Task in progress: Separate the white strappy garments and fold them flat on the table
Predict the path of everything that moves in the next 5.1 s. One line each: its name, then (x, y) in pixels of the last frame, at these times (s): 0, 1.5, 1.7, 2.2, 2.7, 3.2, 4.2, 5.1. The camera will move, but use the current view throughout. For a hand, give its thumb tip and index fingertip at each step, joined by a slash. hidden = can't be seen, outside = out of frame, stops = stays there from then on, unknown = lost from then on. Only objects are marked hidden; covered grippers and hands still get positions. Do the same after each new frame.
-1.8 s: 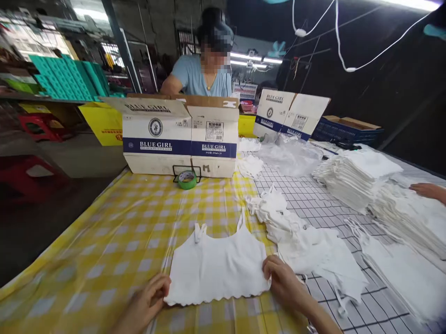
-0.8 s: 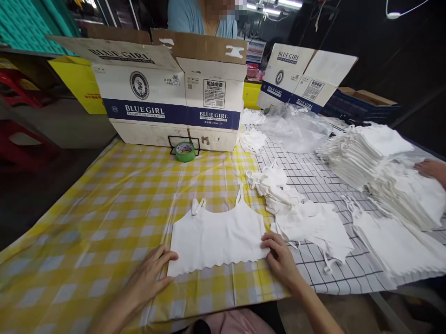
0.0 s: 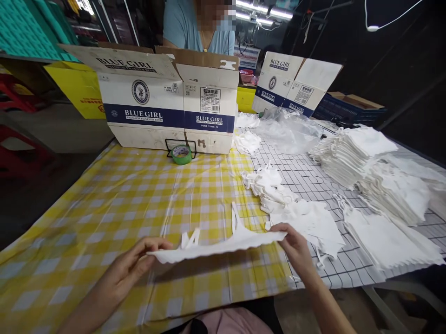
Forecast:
white strappy camisole with scalloped hem: (219, 247) (213, 216) stops
left hand: (155, 257)/(159, 253) (198, 232)/(204, 218) (223, 238)/(231, 223) (233, 247)/(241, 229) (179, 208)/(179, 200) (181, 210)/(177, 207) (180, 208)/(178, 209) (184, 203)/(178, 206)
right hand: (278, 235)/(273, 231) (237, 274)/(234, 267) (254, 272)/(253, 272) (252, 285)/(255, 290) (271, 237)/(270, 232) (263, 229)/(261, 225) (261, 227)/(258, 225) (257, 218)/(255, 212)

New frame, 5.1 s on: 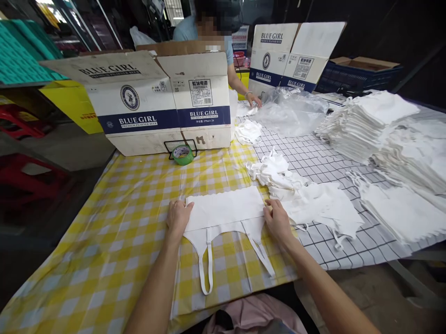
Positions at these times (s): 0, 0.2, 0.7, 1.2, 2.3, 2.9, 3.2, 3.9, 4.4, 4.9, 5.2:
white strappy camisole with scalloped hem: (225, 211) (224, 210) (221, 211) (222, 210) (224, 224) (229, 227) (223, 223) (226, 222) stops
left hand: (193, 202)/(187, 207) (191, 204)/(188, 209) (188, 207)/(186, 211) (191, 204)/(188, 207) (185, 254)/(187, 248) (171, 245)/(173, 237) (168, 218)/(169, 215) (225, 249)/(219, 245) (221, 264)/(219, 273) (222, 264)/(222, 270) (213, 260)/(214, 263)
right hand: (267, 208)/(264, 202) (258, 199)/(260, 196) (256, 198)/(256, 195) (251, 189)/(257, 192) (272, 229)/(266, 229) (279, 211)/(274, 210) (274, 182)/(274, 184) (261, 239)/(259, 237) (259, 241)/(258, 240) (260, 237)/(259, 238) (261, 234)/(254, 231)

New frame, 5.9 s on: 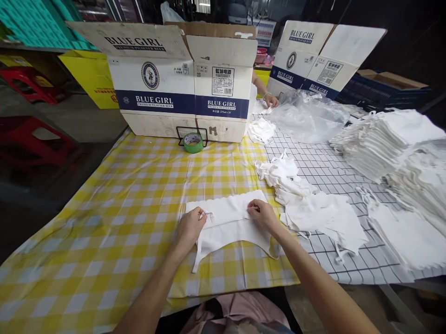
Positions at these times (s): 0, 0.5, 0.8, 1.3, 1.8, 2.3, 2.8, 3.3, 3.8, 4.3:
left hand: (206, 215)/(205, 217) (198, 249)/(201, 248) (186, 256)/(188, 245) (192, 263)/(197, 256) (211, 279)/(214, 268) (202, 244)/(208, 224) (197, 241)/(204, 222) (204, 248)/(211, 232) (197, 253)/(194, 238) (184, 252)/(174, 239)
right hand: (251, 209)/(249, 209) (272, 221)/(269, 217) (282, 229)/(276, 226) (281, 235)/(276, 236) (262, 235)/(258, 235) (217, 258)/(211, 250) (216, 285)/(206, 258) (226, 252)/(218, 235) unknown

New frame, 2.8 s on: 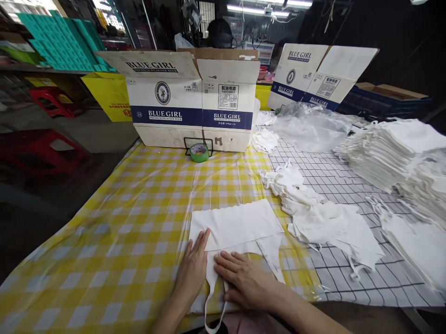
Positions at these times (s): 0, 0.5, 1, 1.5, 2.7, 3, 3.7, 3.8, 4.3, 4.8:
left hand: (204, 251)/(210, 231) (210, 258)/(217, 241) (203, 264)/(200, 247) (190, 262)/(180, 248) (199, 215)/(196, 217) (200, 215)/(199, 214) (197, 216)/(197, 211) (196, 217)/(195, 208) (201, 213)/(196, 207) (197, 226)/(199, 220)
right hand: (224, 300)/(213, 269) (234, 264)/(225, 245) unknown

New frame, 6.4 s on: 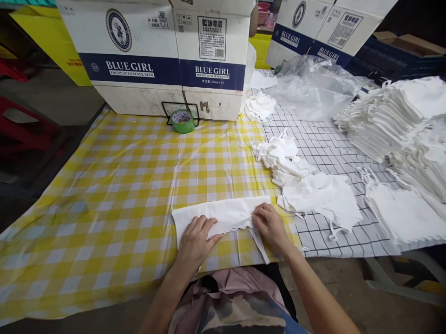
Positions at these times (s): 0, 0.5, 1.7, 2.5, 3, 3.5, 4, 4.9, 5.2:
white strappy camisole with scalloped hem: (223, 215) (225, 216) (220, 218) (216, 220) (217, 199) (217, 198) (217, 200) (220, 197) (220, 195)
left hand: (219, 233)/(217, 225) (210, 213)/(209, 219) (196, 228)/(194, 227) (177, 236)/(175, 245) (175, 214)/(170, 200) (198, 279)/(195, 273) (199, 261)/(199, 262) (177, 193)/(188, 197) (179, 205)/(175, 200)
right hand: (257, 215)/(254, 218) (253, 197)/(251, 202) (265, 203)/(259, 198) (260, 211)/(263, 215) (268, 193)/(263, 183) (260, 250)/(264, 245) (237, 242)/(230, 229) (194, 212)/(189, 201) (191, 202)/(194, 207)

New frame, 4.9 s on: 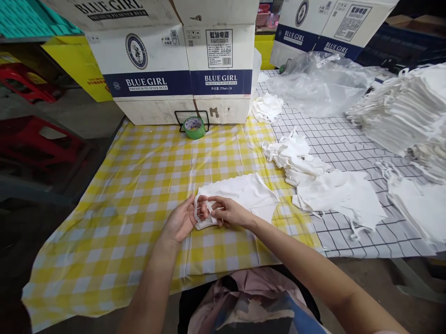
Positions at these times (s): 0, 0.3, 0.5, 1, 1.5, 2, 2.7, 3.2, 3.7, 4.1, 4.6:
left hand: (196, 196)/(206, 199) (198, 207)/(194, 203) (197, 207)/(195, 207) (188, 206)/(189, 216) (200, 210)/(203, 210) (202, 225)/(198, 216) (262, 211)/(262, 217) (261, 210)/(261, 215) (204, 189)/(211, 184) (204, 195)/(203, 196) (189, 179)/(189, 176)
right hand: (213, 213)/(207, 203) (209, 203)/(212, 208) (215, 196)/(216, 203) (216, 196)/(218, 204) (220, 195)/(220, 202) (275, 239)/(274, 233) (294, 221)/(290, 223) (300, 220)/(295, 219) (281, 192)/(272, 189) (257, 180)/(253, 183) (270, 168)/(269, 165)

